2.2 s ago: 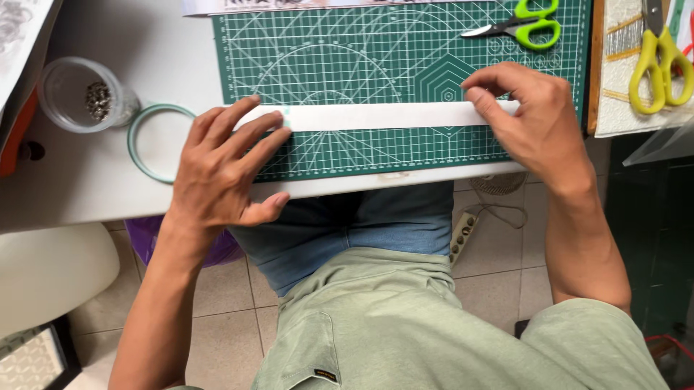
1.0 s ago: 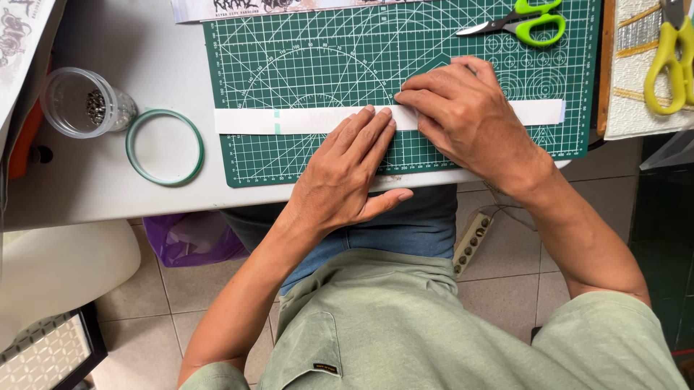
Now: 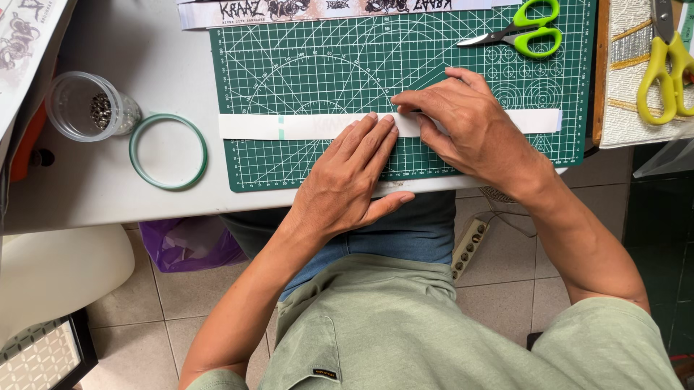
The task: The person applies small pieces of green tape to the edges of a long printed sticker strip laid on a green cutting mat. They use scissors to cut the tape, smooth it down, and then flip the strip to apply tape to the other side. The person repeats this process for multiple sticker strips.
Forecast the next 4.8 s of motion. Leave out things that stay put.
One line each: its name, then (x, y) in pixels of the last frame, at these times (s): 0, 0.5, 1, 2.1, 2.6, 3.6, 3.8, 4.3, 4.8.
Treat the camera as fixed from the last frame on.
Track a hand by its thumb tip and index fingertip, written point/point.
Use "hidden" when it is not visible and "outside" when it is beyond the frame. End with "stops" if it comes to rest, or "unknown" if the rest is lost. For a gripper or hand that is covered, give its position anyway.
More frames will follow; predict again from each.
left hand: (414, 197)/(388, 129) (416, 194)/(389, 128) (410, 189)/(390, 129) (400, 179)/(392, 130) (400, 180)/(392, 129) (402, 185)/(398, 133) (403, 186)/(397, 132) (403, 187)/(394, 132) (408, 215)/(391, 137)
right hand: (414, 123)/(400, 100) (420, 131)/(396, 107) (431, 140)/(402, 112) (408, 141)/(413, 131) (405, 134)/(410, 125) (405, 113)/(405, 101) (414, 120)/(406, 106) (424, 146)/(409, 126) (531, 110)/(512, 96)

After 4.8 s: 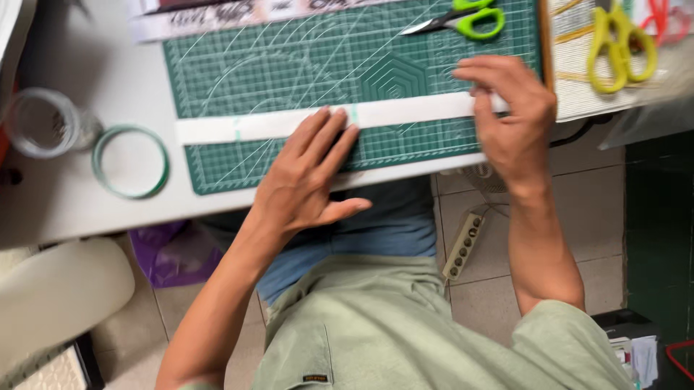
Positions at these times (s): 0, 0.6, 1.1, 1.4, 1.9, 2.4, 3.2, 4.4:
left hand: (370, 203)/(346, 126) (369, 206)/(345, 119) (494, 179)/(479, 109) (508, 183)/(486, 105) (512, 185)/(486, 102) (513, 183)/(487, 102) (516, 184)/(480, 119) (512, 178)/(489, 105)
right hand: (481, 87)/(459, 75) (551, 94)/(542, 81) (522, 93)/(512, 80) (516, 94)/(504, 83) (515, 91)/(508, 87) (517, 91)/(506, 74) (524, 104)/(501, 81) (506, 140)/(510, 128)

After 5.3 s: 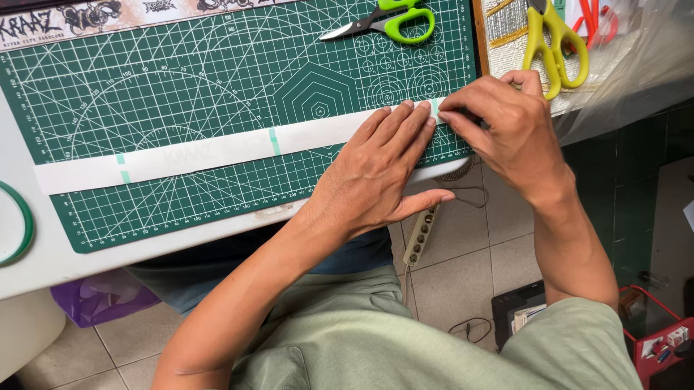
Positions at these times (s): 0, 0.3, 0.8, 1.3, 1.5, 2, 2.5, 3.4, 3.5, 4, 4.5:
long white printed sticker strip: (256, 143) (256, 143) (256, 143) (256, 143) (256, 143) (256, 143) (256, 143) (256, 143) (266, 140) (278, 197) (288, 207)
left hand: (454, 203)/(423, 115) (454, 211)/(423, 118) (453, 213)/(427, 120) (454, 214)/(426, 122) (453, 211)/(426, 119) (454, 203)/(426, 116) (472, 171)/(442, 101) (194, 215)/(118, 166) (200, 222)/(134, 166) (206, 241)/(163, 210) (181, 233)/(171, 223)
right hand: (442, 116)/(447, 108) (440, 115)/(446, 105) (441, 116)/(445, 104) (440, 103)/(445, 98) (458, 121)/(448, 107) (462, 140)/(444, 117) (469, 122)/(448, 106) (447, 139)/(455, 114) (436, 150)/(450, 113) (437, 168)/(436, 154) (437, 162)/(429, 156)

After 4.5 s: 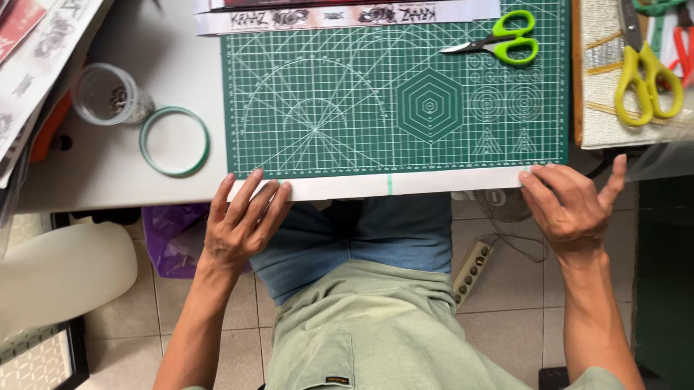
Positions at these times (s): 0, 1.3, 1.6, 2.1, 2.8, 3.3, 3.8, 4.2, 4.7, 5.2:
long white printed sticker strip: (386, 184) (376, 109) stops
left hand: (288, 195)/(288, 182) (337, 134)/(326, 99) (384, 160)/(359, 106) (392, 177)/(364, 114) (401, 187)/(373, 111) (404, 185)/(378, 113) (408, 186)/(376, 112) (406, 182)/(375, 110) (400, 190)/(376, 121) (399, 190)/(374, 122)
right hand: (520, 175)/(515, 166) (556, 137)/(564, 113) (526, 152)/(532, 129) (507, 153)/(522, 122) (510, 168)/(522, 128) (432, 134)/(425, 110) (410, 132)/(390, 106) (473, 87)/(456, 56) (536, 124)/(534, 105) (549, 139)/(531, 113)

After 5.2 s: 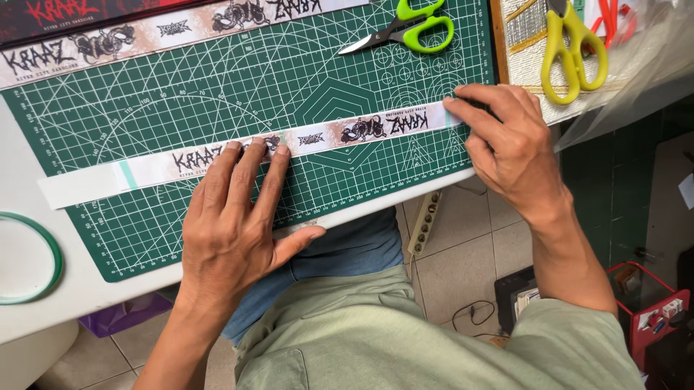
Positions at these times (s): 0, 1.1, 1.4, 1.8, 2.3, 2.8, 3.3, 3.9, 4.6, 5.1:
left hand: (329, 227)/(281, 151) (330, 222)/(280, 146) (330, 219)/(275, 142) (333, 216)/(272, 141) (336, 211)/(276, 139) (320, 203)/(270, 141) (196, 207)/(104, 167) (203, 216)/(115, 169) (199, 207)/(118, 169) (192, 204)/(115, 167)
right hand: (478, 126)/(456, 101) (480, 149)/(463, 128) (470, 124)/(445, 113) (330, 136)/(299, 121) (334, 136)/(302, 118) (365, 120)/(342, 104) (285, 149)/(267, 128) (183, 157)/(143, 146) (200, 161)/(154, 160) (224, 158)/(156, 151)

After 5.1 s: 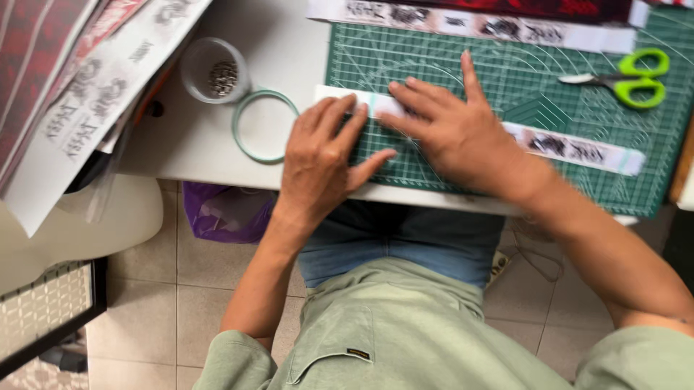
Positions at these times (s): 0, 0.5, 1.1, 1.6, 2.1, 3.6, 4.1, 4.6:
long white printed sticker strip: (475, 128) (475, 128) (475, 128) (482, 167) (449, 178) (650, 239) outside outside
left hand: (389, 154)/(360, 106) (363, 144)/(349, 116) (454, 302)/(445, 295) (524, 253)/(536, 244) (507, 234)/(521, 231) (538, 164)/(537, 165) outside outside
right hand: (426, 131)/(388, 107) (642, 190)/(653, 162) (563, 198)/(595, 150) (560, 235)/(564, 222) (644, 348)/(650, 292) outside unknown

